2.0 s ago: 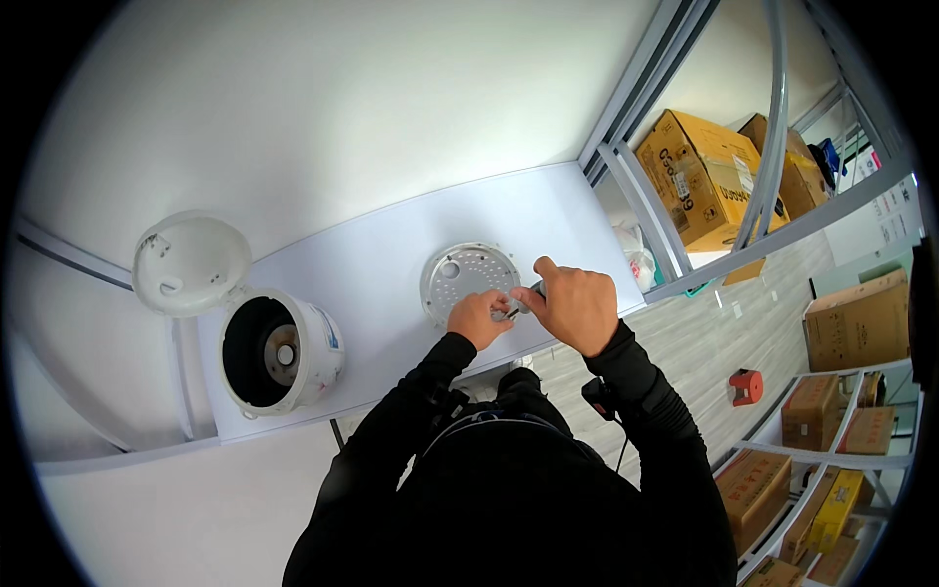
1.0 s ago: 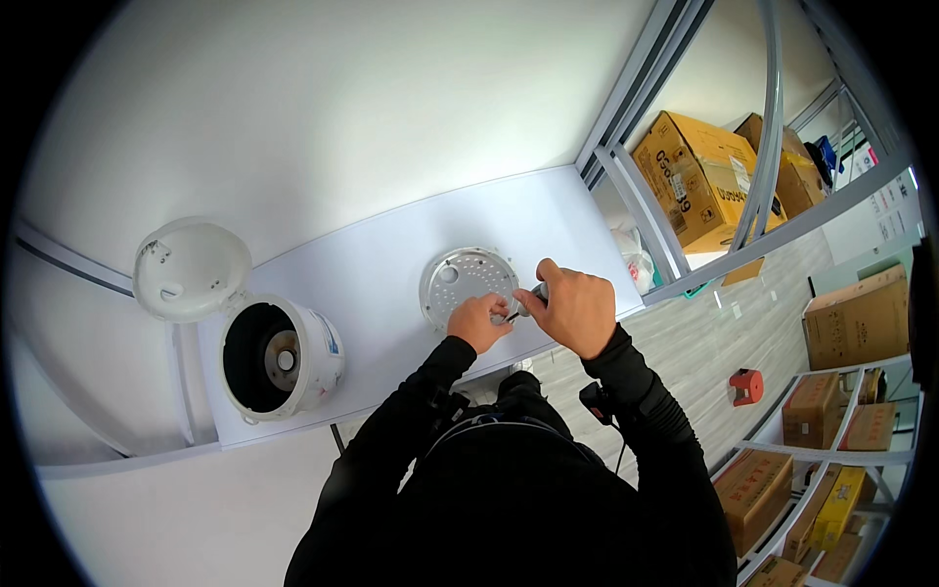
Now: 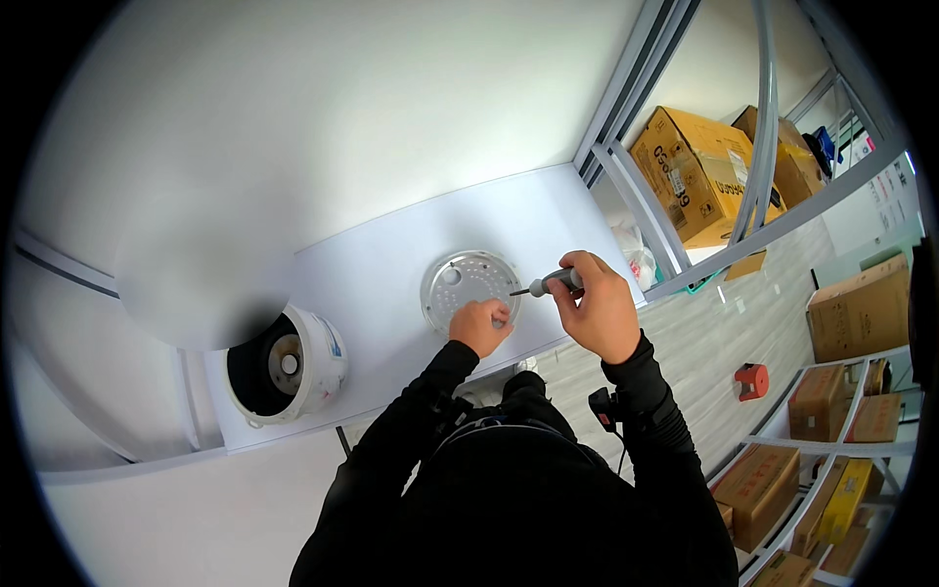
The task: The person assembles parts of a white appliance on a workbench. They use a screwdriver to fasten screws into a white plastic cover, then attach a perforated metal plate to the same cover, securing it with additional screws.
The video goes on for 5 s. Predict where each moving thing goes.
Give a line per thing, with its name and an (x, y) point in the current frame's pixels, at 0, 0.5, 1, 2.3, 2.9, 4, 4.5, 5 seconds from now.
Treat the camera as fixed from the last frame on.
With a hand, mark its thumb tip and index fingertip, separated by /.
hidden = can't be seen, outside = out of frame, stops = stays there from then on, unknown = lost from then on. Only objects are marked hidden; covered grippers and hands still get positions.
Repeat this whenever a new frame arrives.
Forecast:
gray-handled screwdriver: (553, 283) (547, 282) (544, 291) (543, 283) (548, 291) (569, 300) (554, 311) (545, 318)
left hand: (509, 328)/(503, 316) (474, 356)/(482, 341) (491, 329)/(488, 320) (461, 274)/(465, 272) (467, 281)/(471, 275) (488, 303)/(494, 300) (500, 339)/(495, 328) (497, 335)/(493, 329)
right hand: (555, 287)/(564, 268) (550, 285)/(560, 266) (547, 294)/(556, 276) (563, 294)/(575, 275) (571, 306)/(582, 286) (583, 303)/(601, 274) (556, 319)/(563, 287) (546, 324)/(548, 294)

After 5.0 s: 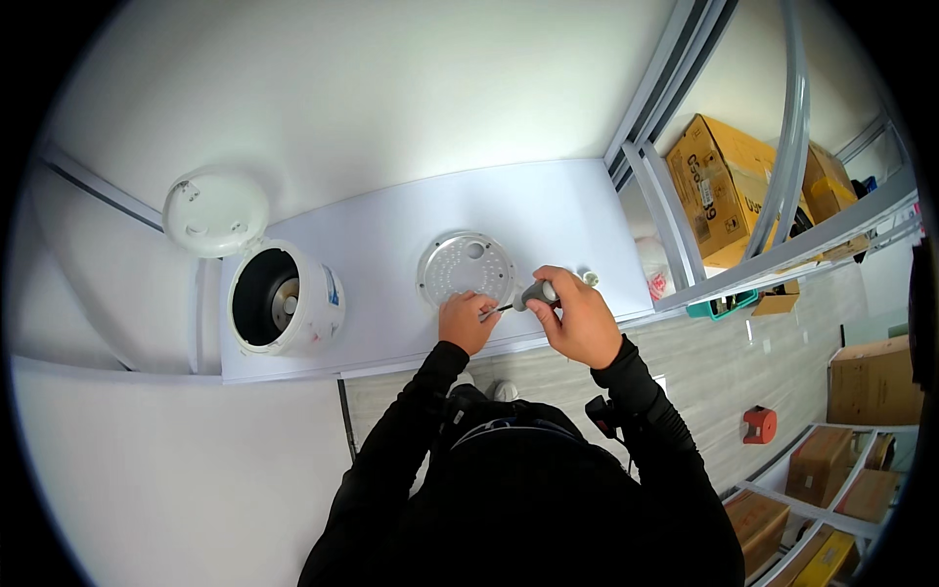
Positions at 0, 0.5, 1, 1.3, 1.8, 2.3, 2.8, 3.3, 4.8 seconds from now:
gray-handled screwdriver: (531, 298) (528, 293) (523, 293) (514, 288) stops
right hand: (532, 305)/(538, 274) (529, 300)/(534, 271) (518, 301)/(524, 272) (499, 299)/(524, 276) (500, 287)/(500, 257) (500, 290)/(507, 267) (511, 289)/(504, 270) (522, 290)/(507, 284) (509, 292)/(508, 267)

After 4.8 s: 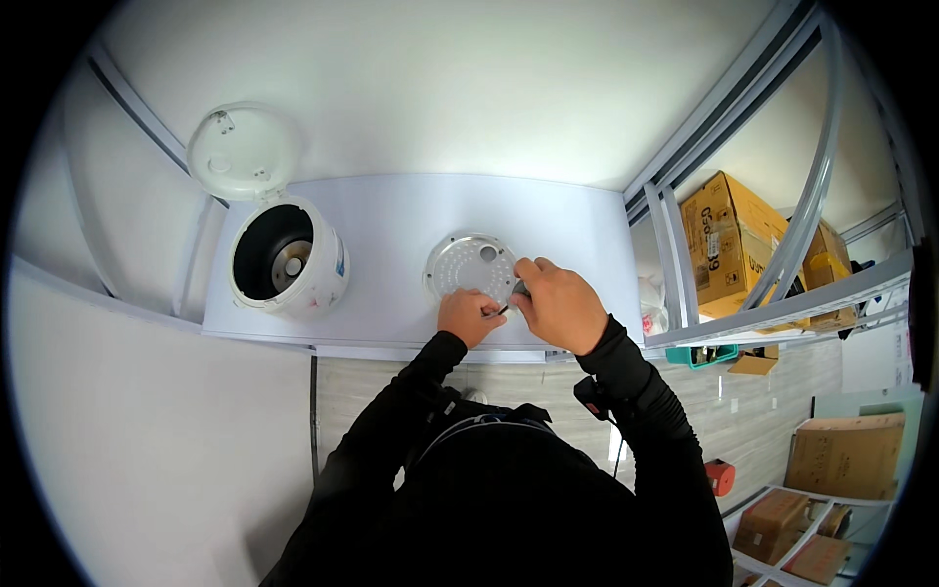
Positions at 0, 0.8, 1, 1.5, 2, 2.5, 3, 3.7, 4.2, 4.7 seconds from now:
gray-handled screwdriver: (518, 293) (536, 278) (536, 284) (566, 299) (576, 292) (585, 296) (585, 296) (582, 293) stops
left hand: (501, 319)/(493, 315) (463, 326)/(464, 321) (483, 311)/(481, 306) (487, 298)/(486, 297) (485, 285)/(493, 278) (488, 283)/(497, 278) (491, 285)/(497, 281) (488, 284)/(496, 277) (484, 278)/(493, 270) (510, 305)/(500, 271)
right hand: (519, 298)/(524, 274) (541, 279)/(551, 263) (543, 285)/(554, 268) (577, 306)/(587, 288) (592, 301)/(605, 284) (602, 303)/(616, 288) (602, 304)/(616, 288) (599, 302)/(612, 287) (602, 293)/(612, 283) (590, 297)/(603, 278)

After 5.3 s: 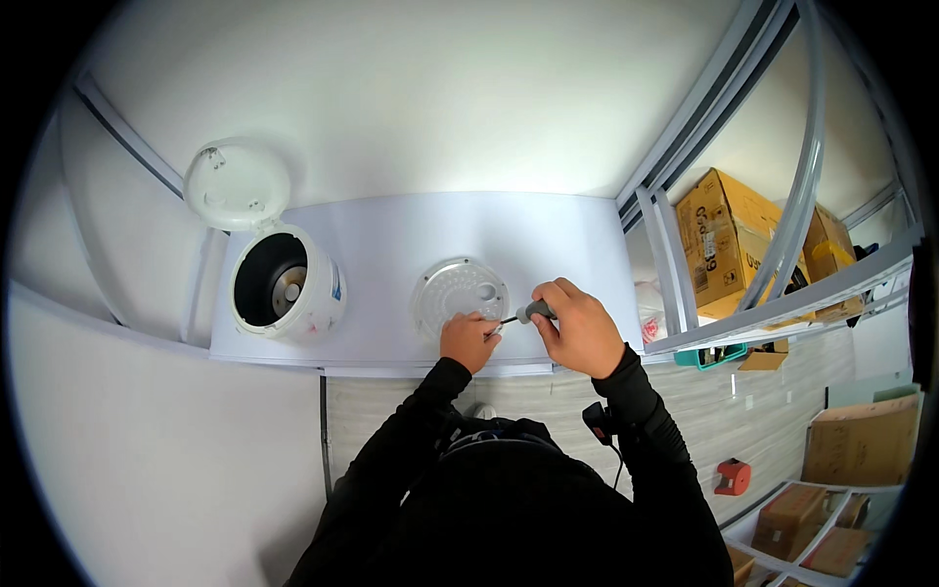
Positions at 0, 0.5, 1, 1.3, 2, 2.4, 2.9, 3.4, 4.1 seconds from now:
gray-handled screwdriver: (533, 311) (527, 317) (527, 315) (524, 313) (516, 314) stops
right hand: (540, 318)/(540, 300) (537, 321)/(537, 303) (532, 320)/(533, 302) (516, 319)/(533, 294) (504, 314)/(521, 283) (510, 316)/(523, 291) stops

